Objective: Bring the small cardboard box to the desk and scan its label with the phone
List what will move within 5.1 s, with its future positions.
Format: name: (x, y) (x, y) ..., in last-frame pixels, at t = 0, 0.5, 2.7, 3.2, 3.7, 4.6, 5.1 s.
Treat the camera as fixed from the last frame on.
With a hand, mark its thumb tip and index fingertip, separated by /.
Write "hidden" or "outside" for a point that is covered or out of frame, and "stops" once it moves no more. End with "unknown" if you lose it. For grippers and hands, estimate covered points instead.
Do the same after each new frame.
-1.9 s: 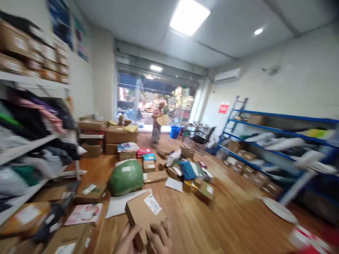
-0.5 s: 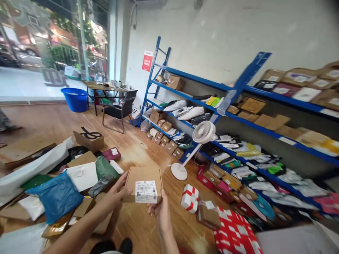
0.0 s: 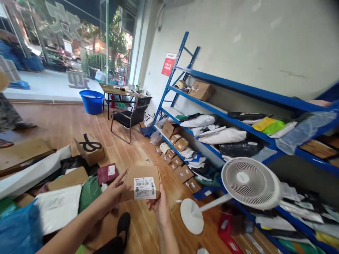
small cardboard box with white label: (142, 183) (145, 130) hidden hidden (118, 87) (119, 89) (119, 90)
smartphone: hidden hidden (127, 91) (128, 92) (129, 93) (125, 82) (125, 82)
left hand: (131, 183)/(126, 169) (140, 127)/(136, 129) unknown
right hand: (162, 184)/(149, 191) (155, 126)/(149, 133) (121, 94)/(120, 95) (128, 95)/(130, 96) (127, 97)/(130, 98) (126, 84)/(124, 87) (126, 85)/(125, 87)

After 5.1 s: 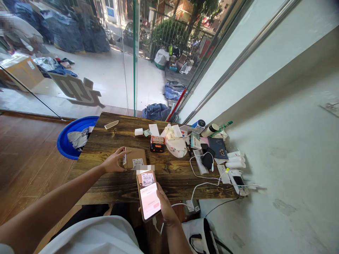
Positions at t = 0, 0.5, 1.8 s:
smartphone: (148, 193) (148, 193) (142, 181)
left hand: (124, 169)/(129, 151) (119, 173)/(124, 153) (126, 171)/(125, 155)
right hand: (156, 188)/(149, 183) (155, 188)/(148, 182) (152, 179)/(143, 179)

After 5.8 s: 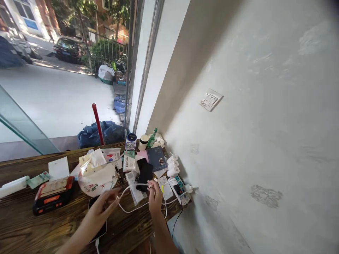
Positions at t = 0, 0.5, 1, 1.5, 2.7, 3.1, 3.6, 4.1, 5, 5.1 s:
white charging cable: (132, 192) (138, 212) (137, 218) (136, 218) (137, 211) (139, 204) (139, 203) (138, 203) (137, 213) (137, 214)
left hand: (117, 199)/(119, 192) (146, 194)/(141, 204) (139, 204)/(139, 207) (137, 214)/(140, 216) (137, 203)/(137, 214) (139, 203)/(140, 209) (139, 203)/(139, 207) (137, 201)/(137, 208) (140, 198)/(136, 211) (139, 200)/(136, 212)
right hand: (152, 184)/(148, 182) (148, 198)/(147, 192) (141, 199)/(140, 197) (137, 218)/(136, 216) (143, 205)/(138, 208) (144, 199)/(140, 203) (143, 199)/(140, 203) (142, 203)/(138, 203) (145, 200)/(139, 203) (144, 201)/(139, 204)

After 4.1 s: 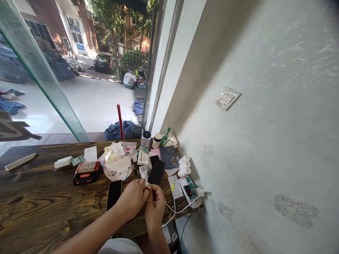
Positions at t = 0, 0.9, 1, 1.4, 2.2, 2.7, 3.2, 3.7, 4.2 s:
white charging cable: (147, 188) (145, 195) (145, 196) (140, 198) (148, 192) (151, 190) (152, 190) (153, 187) (154, 182)
left hand: (146, 187)/(146, 193) (148, 183)/(145, 194) (147, 185)/(144, 195) (146, 181)/(146, 197) (149, 188)/(148, 195) (150, 185)/(150, 192) (152, 183)/(152, 189) (156, 183)/(151, 189) (157, 179)/(153, 186)
right hand: (150, 189)/(147, 189) (153, 187)/(147, 187) (152, 187)/(147, 188) (151, 190)/(145, 192) (153, 186)/(148, 189) (154, 187)/(149, 188) (157, 183)/(152, 187) (157, 182)/(153, 179) (158, 175)/(156, 181)

